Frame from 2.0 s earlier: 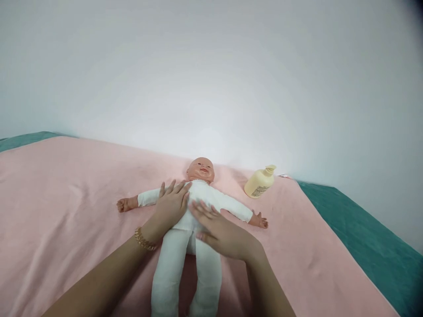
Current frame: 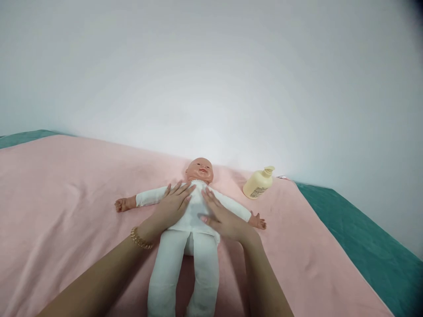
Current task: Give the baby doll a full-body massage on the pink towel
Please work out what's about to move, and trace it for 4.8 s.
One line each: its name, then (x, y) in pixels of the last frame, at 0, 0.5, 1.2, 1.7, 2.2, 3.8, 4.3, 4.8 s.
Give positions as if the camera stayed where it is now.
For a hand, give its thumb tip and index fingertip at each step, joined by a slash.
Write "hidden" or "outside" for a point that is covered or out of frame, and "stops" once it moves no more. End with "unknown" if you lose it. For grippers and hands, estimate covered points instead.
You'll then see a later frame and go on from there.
left hand: (189, 197)/(195, 187) (176, 197)/(185, 184) (180, 197)/(193, 191) (202, 223)/(209, 218) (191, 198)/(194, 187) (175, 192)/(184, 183) (134, 199)/(129, 189) (122, 206)/(122, 202)
right hand: (201, 216)/(202, 191) (186, 233)/(180, 210) (204, 208)/(208, 193) (208, 205)/(210, 193) (202, 211)/(206, 192) (214, 201)/(222, 186) (252, 228)/(252, 213) unknown

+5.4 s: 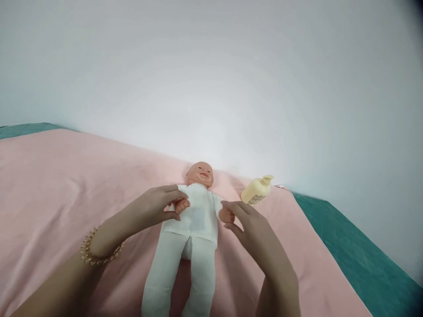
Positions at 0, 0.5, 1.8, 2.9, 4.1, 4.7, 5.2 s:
left hand: (178, 209)/(181, 207) (184, 230)/(184, 231) unknown
right hand: (231, 220)/(219, 207) (204, 230)/(200, 230) (260, 240)/(256, 231) (209, 224)/(199, 217) (260, 222)/(253, 208) (258, 239)/(258, 231) (251, 216)/(248, 209)

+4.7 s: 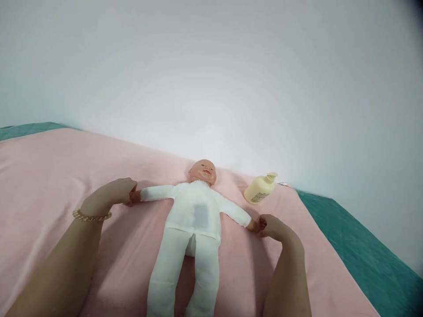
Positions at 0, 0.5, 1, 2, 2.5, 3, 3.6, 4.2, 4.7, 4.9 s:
left hand: (127, 202)/(129, 199) (157, 179)/(165, 167) (194, 211)/(206, 204) (154, 181)/(151, 178) (134, 199)/(130, 193) (131, 196)/(130, 193) (184, 208)/(187, 207) (191, 214)/(191, 221) (176, 200)/(178, 200) (154, 186)/(152, 185)
right hand: (262, 236)/(261, 229) (255, 214)/(251, 207) (210, 221)/(204, 218) (252, 212)/(245, 200) (252, 230)/(252, 228) (260, 230)/(255, 224) (238, 214)/(232, 202) (209, 224)/(207, 222) (230, 216)/(222, 207) (256, 212)/(249, 201)

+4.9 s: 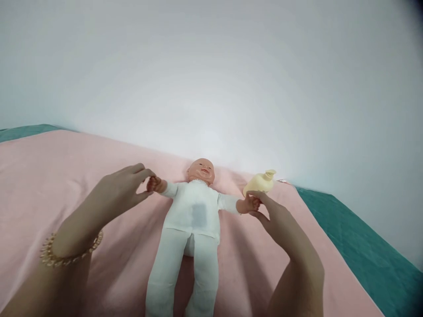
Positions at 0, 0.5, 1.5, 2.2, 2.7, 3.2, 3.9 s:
left hand: (151, 187)/(149, 185) (126, 198)/(124, 196) (185, 213)/(191, 222) (191, 215)/(191, 222) (152, 188)/(149, 191) (128, 200)/(126, 197) (134, 185)/(133, 182)
right hand: (255, 209)/(247, 199) (263, 231)/(259, 224) (225, 226)/(218, 222) (208, 232)/(205, 229) (251, 225)/(244, 213) (252, 235)/(247, 219) (258, 223)/(256, 214)

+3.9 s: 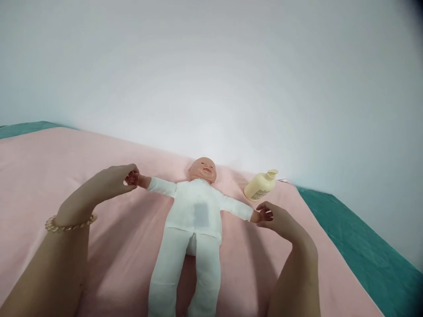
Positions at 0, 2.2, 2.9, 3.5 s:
left hand: (136, 184)/(135, 180) (132, 199)/(132, 193) unknown
right hand: (260, 223)/(258, 214) (260, 232)/(252, 223) (260, 222)/(254, 213) (215, 223)/(209, 207)

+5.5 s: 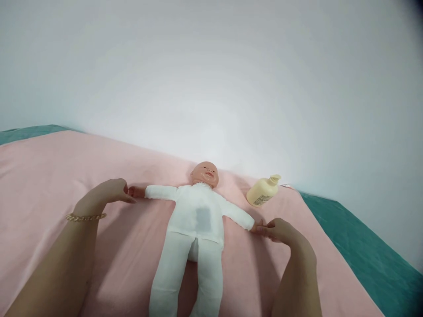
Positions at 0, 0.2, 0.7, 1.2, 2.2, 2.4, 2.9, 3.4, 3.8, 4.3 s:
left hand: (136, 196)/(122, 195) (143, 192)/(130, 192) (171, 179)/(151, 155) (174, 177)/(163, 157) (178, 170)/(179, 165) (175, 165)/(175, 160) (148, 185)/(132, 170) (148, 233)/(141, 219) (143, 230)/(133, 213) (148, 189)/(133, 176)
right hand: (257, 231)/(269, 235) (258, 228)/(268, 234) (258, 193)/(260, 189) (222, 185)/(225, 176) (233, 184)/(232, 180) (239, 187)/(244, 180) (262, 223)/(270, 214) (237, 256)/(246, 238) (251, 252)/(259, 240) (256, 205)/(254, 198)

